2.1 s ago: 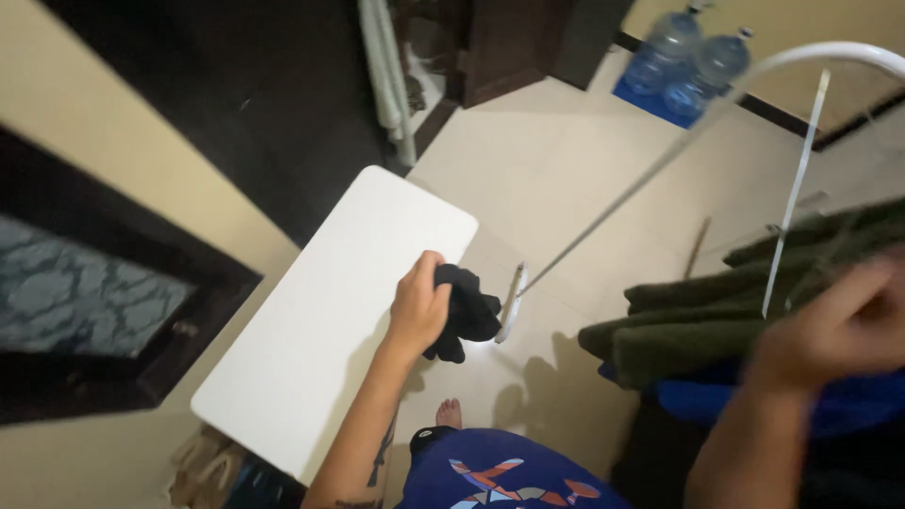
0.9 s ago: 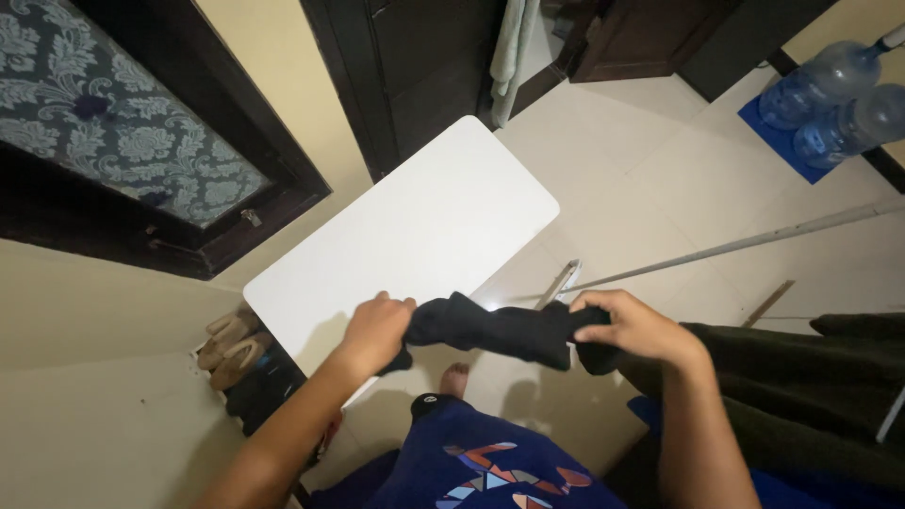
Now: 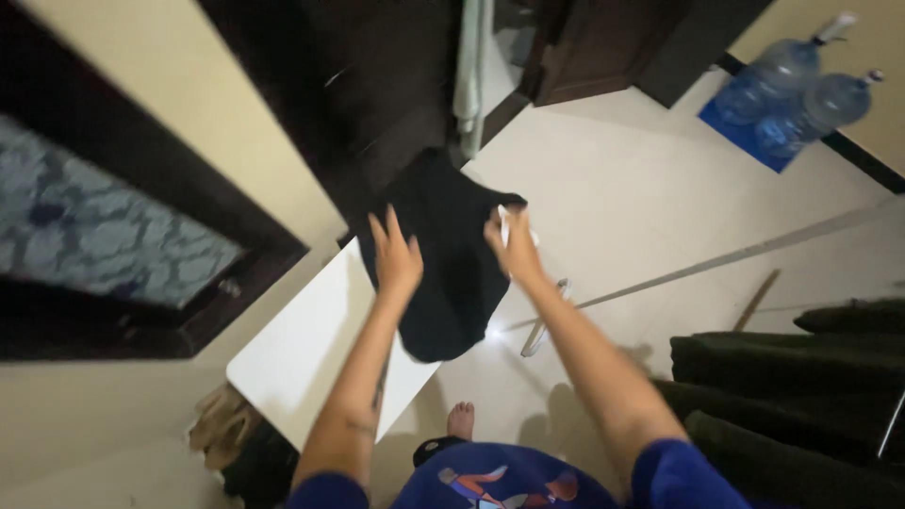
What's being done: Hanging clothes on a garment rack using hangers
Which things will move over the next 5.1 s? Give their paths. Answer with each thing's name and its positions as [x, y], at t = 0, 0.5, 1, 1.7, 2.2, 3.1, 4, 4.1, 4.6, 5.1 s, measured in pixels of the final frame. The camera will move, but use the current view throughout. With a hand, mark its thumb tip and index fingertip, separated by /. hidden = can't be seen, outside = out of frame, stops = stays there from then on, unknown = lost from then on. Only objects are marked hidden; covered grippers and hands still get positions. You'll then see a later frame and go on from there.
olive green shirt: [792, 396] [792, 396] [792, 396] [884, 374] outside outside [748, 471] [766, 490] [666, 471] [661, 472]
left hand: [415, 237]/[390, 204] [545, 379]/[556, 358] [732, 456]/[743, 449] outside outside outside [762, 435]/[769, 430] [787, 462]/[791, 459] [773, 483]/[780, 483] [754, 489]/[770, 489]
right hand: [489, 226]/[494, 216] [589, 400]/[588, 393] outside outside outside outside outside outside outside outside

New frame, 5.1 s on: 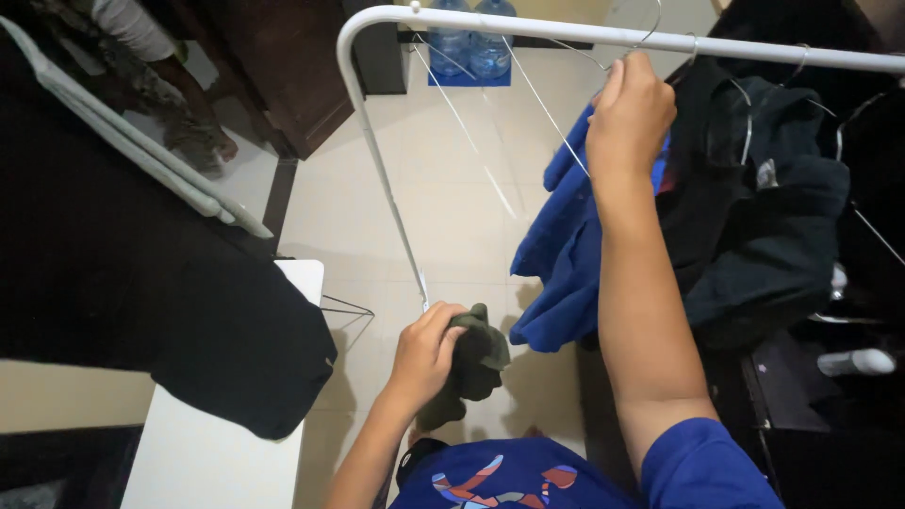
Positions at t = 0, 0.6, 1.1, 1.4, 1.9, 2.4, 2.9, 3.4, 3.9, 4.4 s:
olive green shirt: [470, 361] [456, 349] [390, 365] [330, 386] [326, 431] [254, 469] [225, 467] [236, 442] stops
wire hanger: [577, 99] [580, 154] stops
left hand: [457, 327]/[465, 319] [428, 321]/[436, 312] [333, 339]/[338, 328] [229, 392]/[234, 379] outside outside [128, 502]/outside [298, 365]/[293, 345] [470, 300]/[477, 276] [613, 204]/[596, 187]
right hand: [621, 65]/[616, 92] [614, 155]/[626, 133] [429, 398]/[402, 330] [392, 419]/[365, 378] [333, 330]/[331, 342] [237, 346]/[225, 351] [188, 387]/[165, 381] [338, 337]/[330, 328] [491, 298]/[483, 292] [674, 157]/[694, 125]

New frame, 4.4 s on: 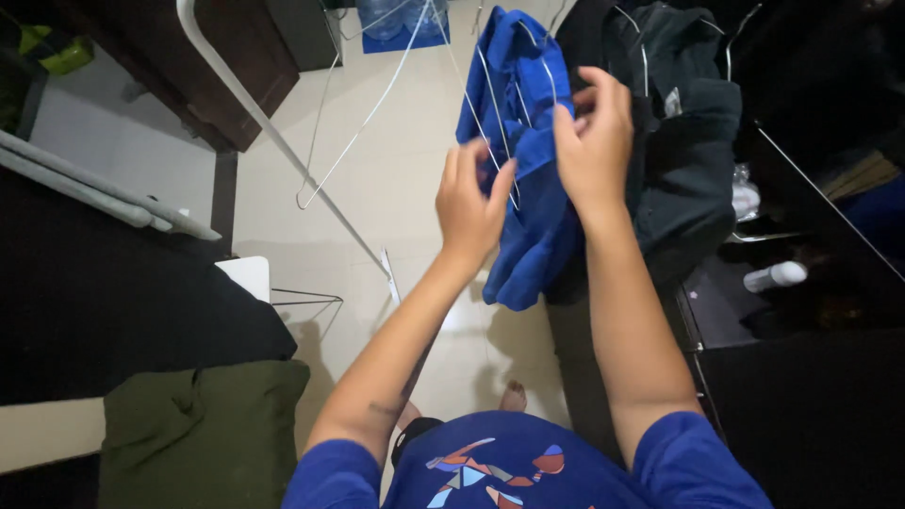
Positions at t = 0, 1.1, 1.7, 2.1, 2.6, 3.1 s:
blue collared shirt: [526, 163] [545, 247] [528, 316] [489, 306] [450, 299] [440, 318]
wire hanger: [537, 78] [554, 184] [553, 293] [538, 286] [675, 170] [594, 111]
left hand: [509, 169]/[492, 153] [483, 206]/[485, 187] [489, 284]/[492, 278] [419, 289]/[432, 295] [408, 293]/[417, 299] [417, 296]/[425, 300]
right hand: [563, 112]/[576, 77] [603, 215]/[592, 224] [593, 304]/[593, 295] [591, 291]/[585, 302] [749, 218]/[739, 226] [622, 69]/[617, 113]

